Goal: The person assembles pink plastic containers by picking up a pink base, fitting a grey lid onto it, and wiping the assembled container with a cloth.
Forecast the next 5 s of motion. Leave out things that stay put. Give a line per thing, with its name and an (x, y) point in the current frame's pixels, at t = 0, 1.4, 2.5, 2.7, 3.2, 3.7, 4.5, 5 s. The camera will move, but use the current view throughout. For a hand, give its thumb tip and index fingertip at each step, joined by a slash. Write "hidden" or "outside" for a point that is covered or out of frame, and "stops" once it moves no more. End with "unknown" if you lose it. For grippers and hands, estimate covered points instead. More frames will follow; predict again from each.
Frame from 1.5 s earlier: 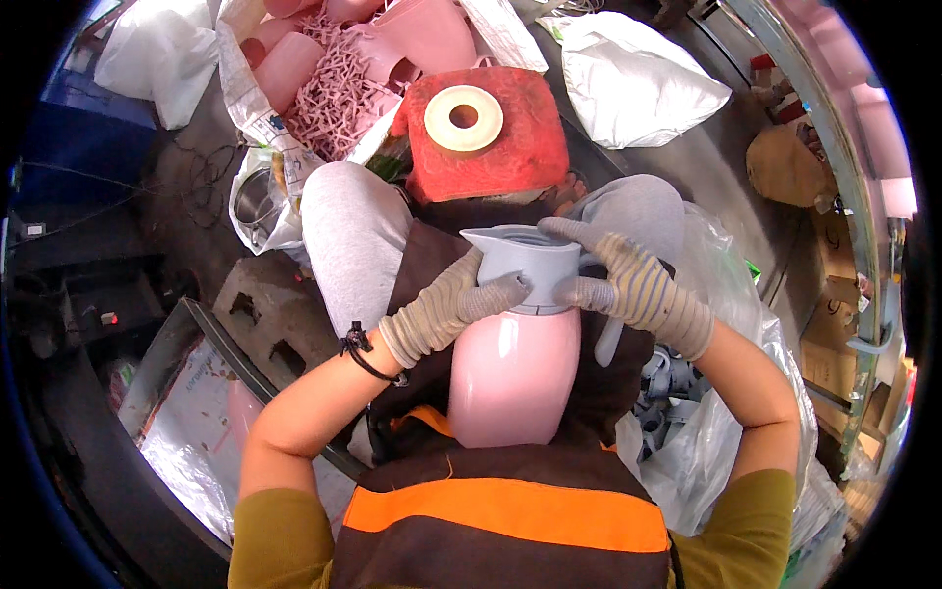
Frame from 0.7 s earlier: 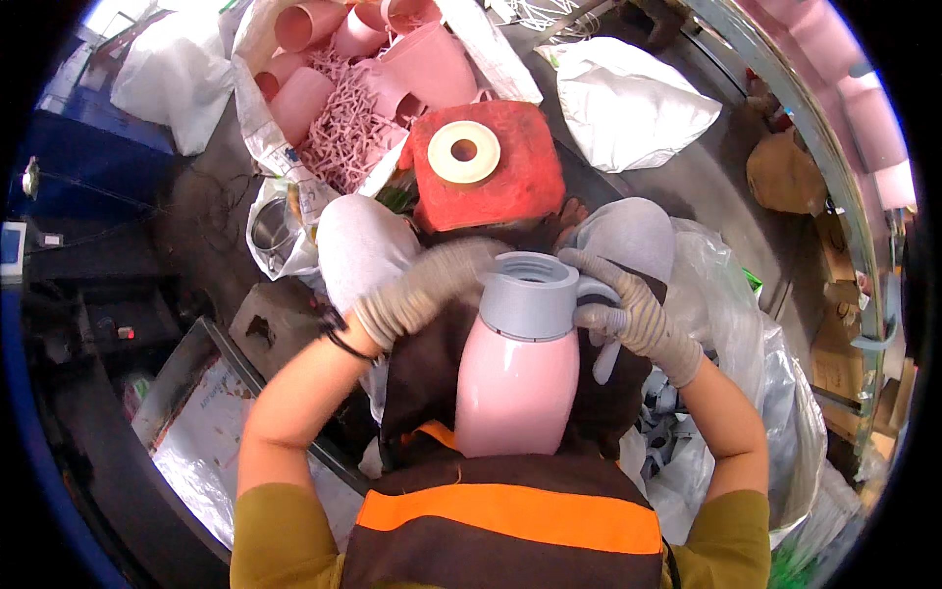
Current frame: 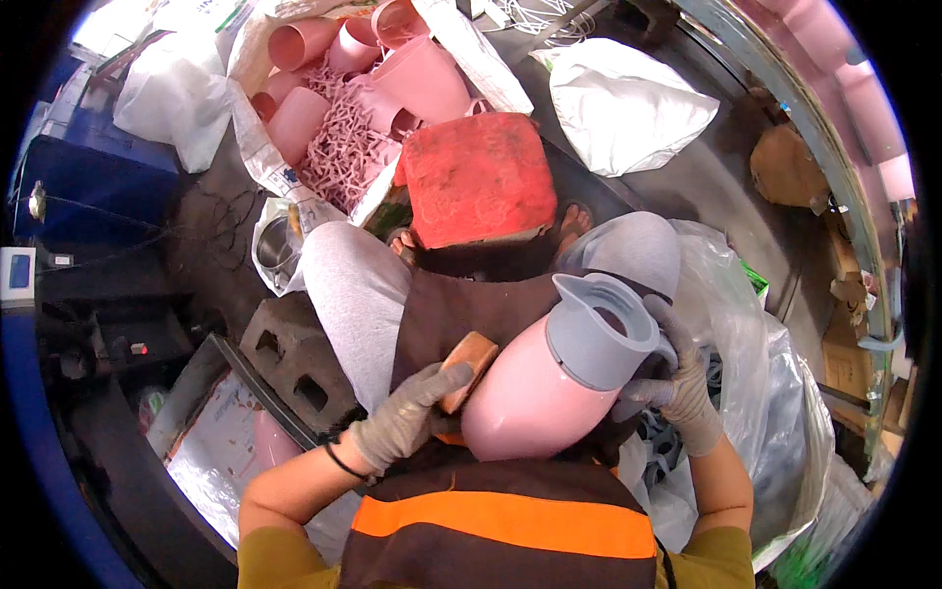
pink jug with grey lid: (552, 375) (495, 168) (809, 12) outside hidden hidden hidden hidden
roll of tape: (467, 370) outside (467, 173) (461, 175) (460, 171) stops
left hand: (463, 360)/(484, 356) (540, 61)/outside (488, 206)/(461, 173) (486, 208)/(458, 175) (474, 208)/(453, 174) (298, 214)/(295, 204) (453, 83)/(466, 83) (443, 113)/(455, 117)
right hand: (622, 403)/(645, 301) (549, 135)/(554, 105) unknown

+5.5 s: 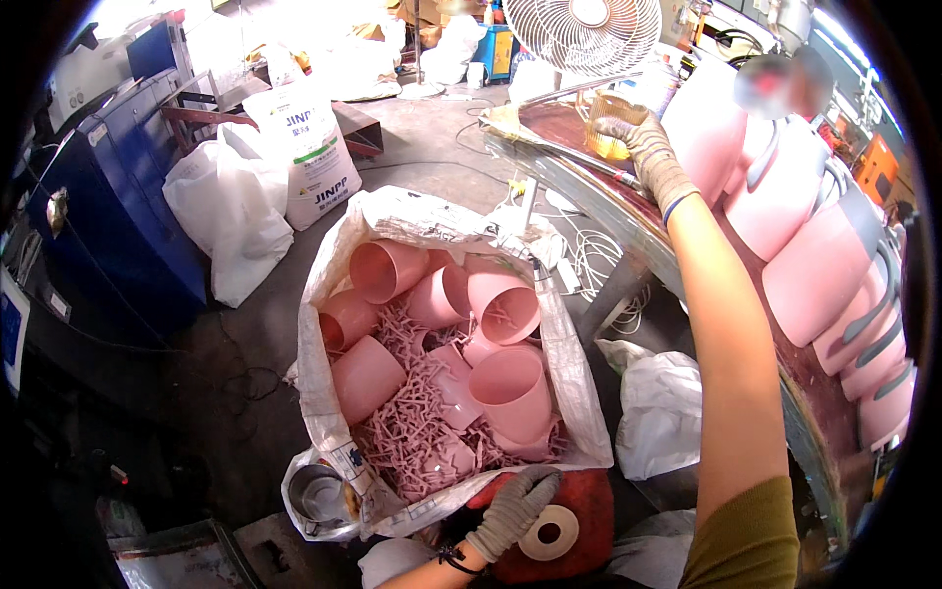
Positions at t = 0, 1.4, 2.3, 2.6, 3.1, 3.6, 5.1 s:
left hand: (554, 483)/(557, 477) (581, 474)/(585, 471) (576, 476)/(581, 472) stops

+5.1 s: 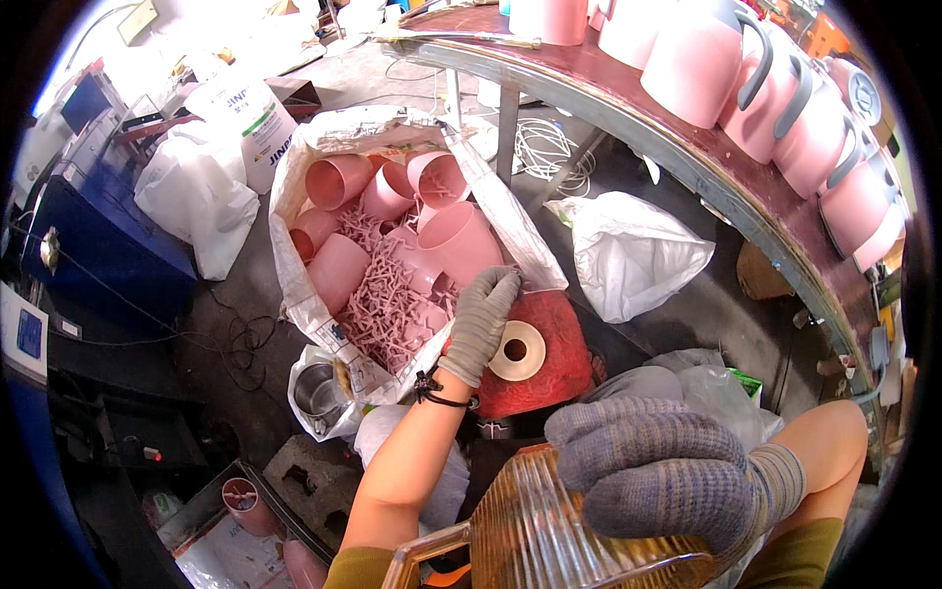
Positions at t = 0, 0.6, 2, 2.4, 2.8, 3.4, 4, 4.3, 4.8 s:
amber ribbed mug: (567, 530) (713, 433) hidden hidden hidden hidden hidden hidden hidden
pink jug body: (305, 565) (305, 565) (305, 565) (311, 564) (333, 520) (416, 523) (486, 583) (587, 528) (562, 518)
pink plastic sprue: hidden hidden hidden hidden (358, 538) (421, 550) hidden hidden hidden
left hand: (515, 277)/(521, 279) (492, 290)/(498, 285) (314, 534)/(315, 531) outside/(298, 581) (270, 520)/(284, 502) (395, 513)/(393, 490) (495, 522)/(504, 494) (585, 493)/(580, 471) (571, 461)/(573, 441)
right hand: (584, 577)/(573, 500) (678, 511)/(730, 365) (769, 296)/(788, 266) (640, 305)/(647, 262) (396, 552)/(366, 524) (433, 558)/(437, 543) outside/(498, 585) (620, 510)/(635, 482) (649, 484)/(656, 476)

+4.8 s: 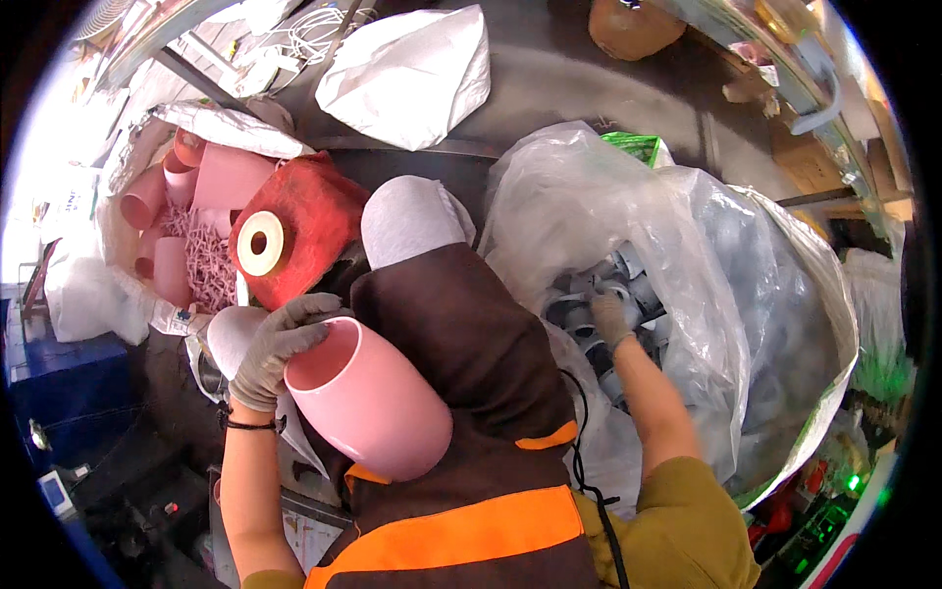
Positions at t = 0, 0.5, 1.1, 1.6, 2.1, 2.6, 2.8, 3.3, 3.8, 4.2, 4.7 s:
pink jug body: (371, 401) (365, 400) (361, 432) (357, 420) (353, 422) (349, 436) (358, 437) (363, 431) (356, 428) (361, 424) (355, 428)
grey lid with spout and handle: hidden hidden (448, 157) (314, 317) (315, 324) (330, 339) (335, 341) (330, 339) (330, 339) (335, 323) (333, 331)
left hand: (319, 334)/(329, 308) (286, 331)/(316, 323) (311, 376)/(337, 334) (257, 329)/(321, 304) (250, 333)/(318, 300) (286, 370)/(329, 319) (303, 370)/(333, 318) (301, 362)/(337, 320) (294, 359)/(338, 316) (290, 347)/(334, 317) (285, 355)/(331, 314)
right hand: (577, 300)/(584, 287) (614, 322)/(625, 300) (522, 171)/(525, 123) (332, 288)/(338, 270) (328, 291)/(336, 278) (366, 307)/(370, 287) (366, 313)/(370, 294) (353, 315)/(363, 299) (355, 309)/(361, 294) (355, 292)/(369, 289) (363, 297)/(377, 289)

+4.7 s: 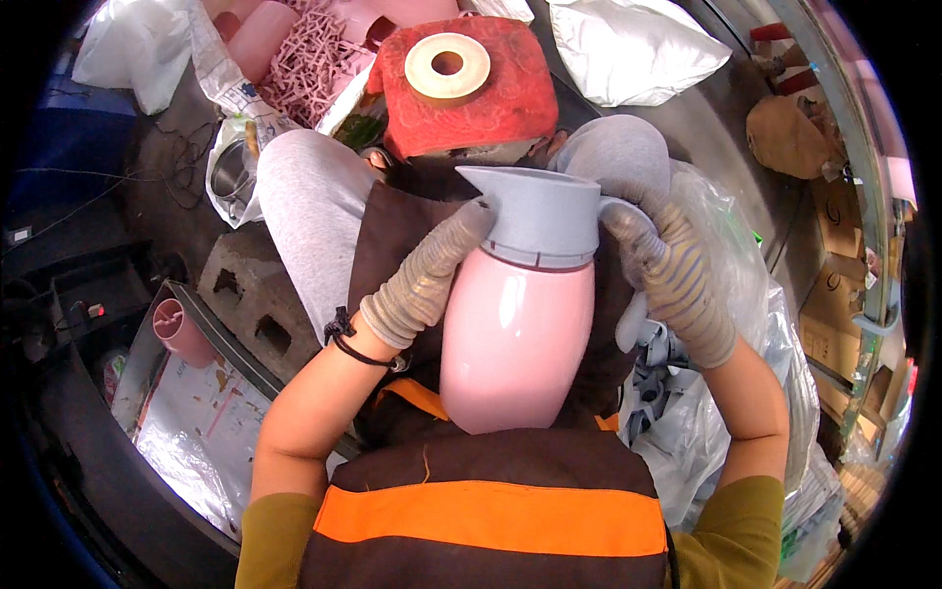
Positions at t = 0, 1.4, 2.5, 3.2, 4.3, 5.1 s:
roll of tape: (447, 66) (445, 64) outside outside (446, 67) (446, 67)
pink jug body: (515, 343) (518, 342) (460, 69) (469, 77) hidden hidden
grey lid with spout and handle: (540, 216) (556, 226) outside (506, 9) hidden hidden
pink jug body: (183, 331) (183, 331) (183, 331) (183, 331) (190, 331) (204, 274)
pink plastic sprue: (168, 318) (168, 318) (168, 318) (168, 318) (178, 329) (251, 473)
left hand: (487, 207)/(536, 196) (470, 105)/(434, 70) outside outside (190, 333)/(184, 334) (167, 277)/(170, 273)
right hand: (611, 212)/(601, 208) (604, 292)/(613, 212) (531, 64)/outside (551, 40)/(560, 6) unknown

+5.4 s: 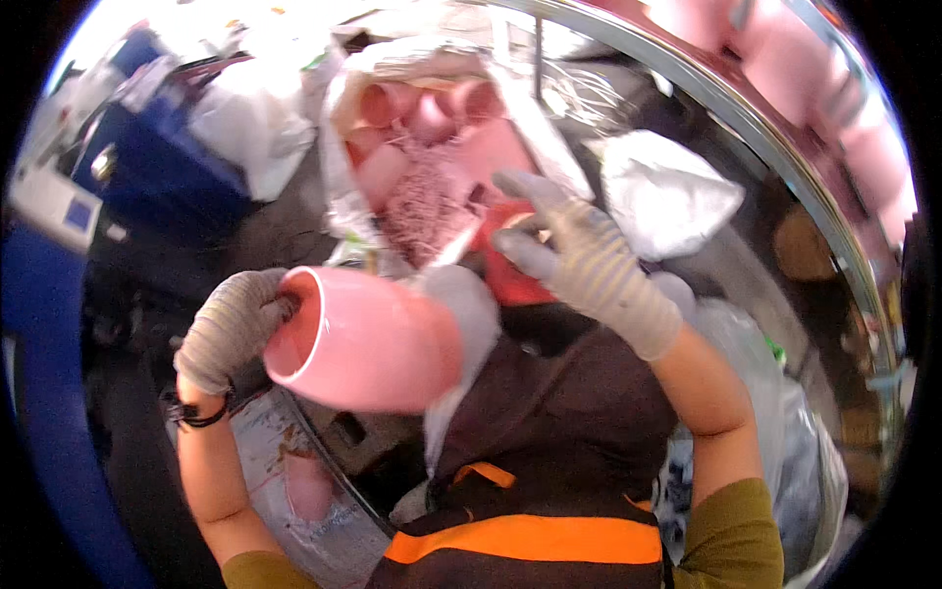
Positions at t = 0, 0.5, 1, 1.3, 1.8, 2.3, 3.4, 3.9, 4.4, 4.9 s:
pink jug body: (365, 342) (564, 411) (558, 407) (550, 408) (554, 405) (552, 417) (549, 431) (547, 436) stops
grey lid with spout and handle: hidden hidden hidden hidden hidden (589, 308) (562, 346) (561, 350) (560, 355) (569, 353)
left hand: (290, 314)/(300, 299) (571, 333)/(568, 336) (555, 347)/(572, 338) (547, 342)/(555, 335) (556, 332)/(566, 331) (532, 320)/(562, 311) (557, 356)/(566, 327) (555, 356)/(569, 337) (554, 367)/(564, 339) (529, 261)/(507, 231)
right hand: (504, 244)/(507, 191) (678, 445)/(679, 440) (701, 409)/(694, 401) (679, 418)/(682, 408) (699, 442)/(711, 430) (657, 310)/(642, 298) (610, 341)/(606, 326) (604, 345)/(603, 330) (601, 349)/(602, 334) (605, 374)/(613, 340)

